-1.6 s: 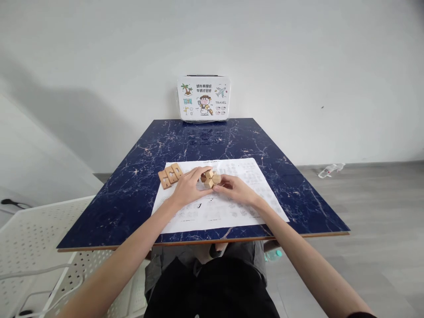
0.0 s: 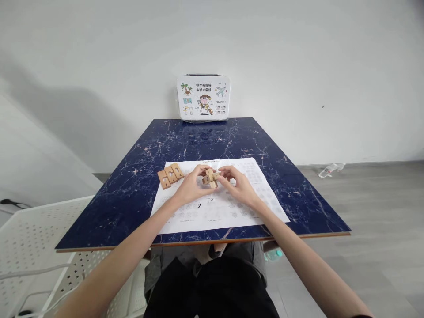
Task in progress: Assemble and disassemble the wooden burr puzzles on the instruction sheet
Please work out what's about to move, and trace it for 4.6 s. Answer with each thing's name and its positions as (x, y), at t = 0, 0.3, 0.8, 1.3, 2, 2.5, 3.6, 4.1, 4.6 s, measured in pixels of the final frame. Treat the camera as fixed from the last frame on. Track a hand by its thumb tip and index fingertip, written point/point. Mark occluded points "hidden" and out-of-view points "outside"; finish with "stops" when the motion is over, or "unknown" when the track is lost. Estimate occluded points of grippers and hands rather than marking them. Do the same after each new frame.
pale notched wooden block: (213, 178) (213, 181) (212, 181) (212, 180) (216, 175) (217, 175) (229, 171) (221, 178) (209, 175)
pale notched wooden block: (211, 179) (212, 182) (211, 180) (211, 176) (217, 167) (218, 166) (215, 171) (215, 171) (203, 176)
pale notched wooden block: (206, 180) (207, 183) (207, 185) (206, 183) (200, 169) (198, 178) (206, 176) (200, 175) (200, 177)
left hand: (217, 189)/(214, 170) (219, 192)/(215, 173) (217, 191)/(215, 173) (218, 190)/(217, 170) (206, 169)/(202, 165) (211, 183)/(206, 162) (212, 183)/(207, 170) (209, 180)/(203, 171) (209, 183)/(205, 166)
right hand: (219, 178)/(218, 172) (218, 180)/(217, 180) (218, 178)/(224, 186) (218, 178)/(221, 185) (225, 168)/(230, 181) (225, 168)/(230, 181) (226, 170)/(228, 172) (219, 180)/(223, 178) (218, 186)/(212, 178)

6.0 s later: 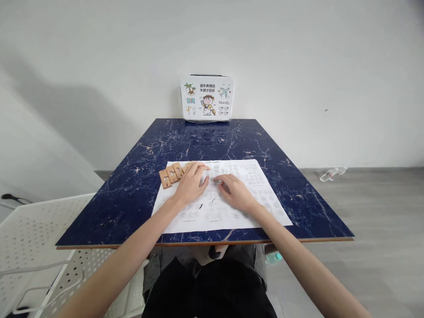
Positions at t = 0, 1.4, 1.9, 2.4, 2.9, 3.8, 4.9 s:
brown notched wooden slat: (165, 178) (165, 178) (165, 178) (165, 178) (165, 178) (173, 177) (184, 209)
brown C-slotted wooden slat: (172, 174) (172, 174) (172, 174) (172, 174) (172, 174) (180, 173) (189, 204)
brown wooden slat with oval slot: (179, 170) (179, 170) (179, 170) (179, 170) (179, 170) (186, 171) (194, 202)
left hand: (207, 177)/(211, 172) (214, 189)/(217, 182) (214, 188)/(217, 182) (215, 190)/(217, 182) (215, 190)/(217, 182) (187, 179)/(180, 161) (196, 211)/(194, 186)

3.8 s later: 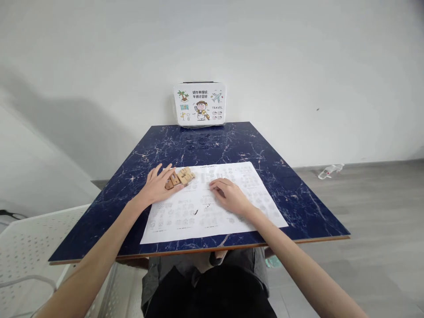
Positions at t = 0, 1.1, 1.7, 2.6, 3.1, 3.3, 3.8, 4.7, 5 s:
brown notched wooden slat: (168, 185) (179, 216) hidden hidden (200, 219) (199, 218) (194, 211) (188, 209) (185, 207)
brown C-slotted wooden slat: (175, 180) (184, 212) (205, 209) (205, 208) (206, 213) (205, 212) (199, 207) stops
brown wooden slat with oval slot: (182, 178) (189, 209) (212, 205) (213, 202) (214, 205) (213, 205) (213, 205) (212, 197) (204, 201)
left hand: (182, 186)/(176, 168) (192, 218)/(190, 193) (216, 215)/(214, 187) (216, 215)/(214, 188) (217, 219)/(213, 192) (214, 219)/(211, 192) (200, 225)/(194, 195) (193, 222)/(190, 190) (192, 219)/(185, 187)
right hand: (216, 190)/(211, 192) (216, 190)/(211, 191) (216, 190)/(211, 191) (216, 190)/(210, 189) (216, 191)/(210, 192) (214, 191)/(210, 192) (213, 224)/(206, 192) (210, 212)/(209, 183) (202, 219)/(202, 185)

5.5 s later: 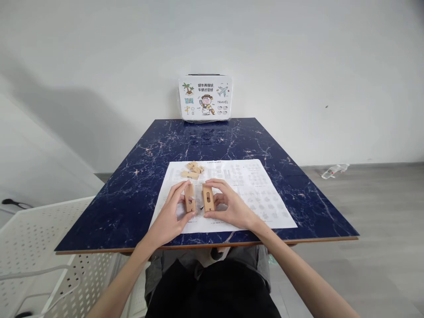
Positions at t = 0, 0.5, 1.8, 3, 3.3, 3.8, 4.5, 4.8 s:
brown notched wooden slat: (189, 199) (186, 201) (189, 199) (190, 200) (190, 201) (191, 202) (195, 206) (196, 207)
brown wooden slat with oval slot: (208, 199) (209, 199) (203, 203) (202, 202) (201, 202) (198, 204) (193, 207) (193, 207)
left hand: (194, 210)/(191, 182) (190, 201)/(185, 187) (180, 196)/(176, 208) (183, 198)/(178, 207) (185, 198)/(179, 209) (183, 198)/(177, 210) (192, 203)/(188, 212) (192, 203)/(189, 212)
right hand: (204, 215)/(204, 186) (205, 213)/(204, 186) (200, 214)/(199, 186) (200, 215)/(195, 193) (199, 215)/(193, 194) (197, 222)/(198, 188) (193, 221)/(191, 194) (192, 221)/(191, 194)

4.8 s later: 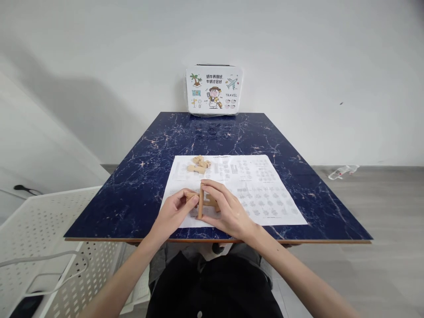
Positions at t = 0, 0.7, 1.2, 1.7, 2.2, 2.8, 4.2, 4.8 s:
brown notched wooden slat: (203, 201) (207, 202) (208, 202) (207, 197) (207, 195) (211, 208) (198, 228) (185, 225)
brown C-slotted wooden slat: (215, 202) (215, 202) (215, 202) (215, 202) (217, 202) (223, 188) (191, 216) (180, 227)
brown wooden slat with oval slot: (201, 201) (201, 201) (202, 201) (197, 198) (199, 197) (202, 209) (193, 207) (187, 233)
left hand: (200, 196)/(196, 205) (199, 196)/(198, 208) (200, 196)/(199, 209) (194, 194)/(195, 211) (194, 196)/(197, 210) (199, 203)/(197, 218) (191, 201)/(199, 206) (185, 200)/(190, 212)
right hand: (199, 214)/(200, 186) (200, 214)/(199, 187) (199, 215)/(199, 185) (226, 203)/(229, 190) (216, 203)/(223, 200) (235, 188)/(240, 189) (203, 207)/(200, 206) (195, 222)/(193, 223)

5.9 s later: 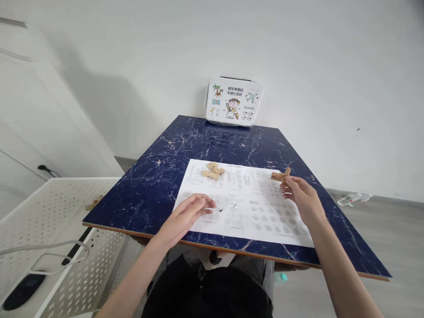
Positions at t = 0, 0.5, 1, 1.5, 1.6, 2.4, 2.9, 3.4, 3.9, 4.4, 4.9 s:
brown wooden slat with oval slot: (286, 175) (277, 176) stops
pale notched wooden block: (218, 170) (218, 170) (218, 170) (219, 170) (220, 169) (231, 197) (229, 200) (234, 202) (223, 209) (222, 210) (220, 211)
pale notched wooden block: (210, 175) (210, 175) (210, 175) (214, 175) (215, 175) (220, 196) (219, 202) (212, 205) (217, 215) stops
pale notched wooden block: (212, 166) (212, 166) (212, 166) (215, 162) (215, 165) (215, 199) (213, 203) (202, 199) (205, 204) hidden hidden
left hand: (206, 199)/(213, 204) (208, 201)/(214, 206) (212, 201)/(217, 209) (225, 180)/(220, 161) (226, 178)/(221, 160) (225, 206)/(224, 183) (223, 210)/(221, 191) (217, 217)/(210, 191) (220, 225)/(216, 201) stops
right hand: (286, 177)/(284, 182) (265, 201)/(262, 202) (257, 211)/(253, 212) (257, 209)/(252, 210) (258, 209)/(253, 211) (255, 209)/(251, 210) (237, 205)/(236, 204) (244, 207)/(242, 205) (236, 213)/(229, 206) (233, 210)/(228, 209) (230, 215)/(225, 208)

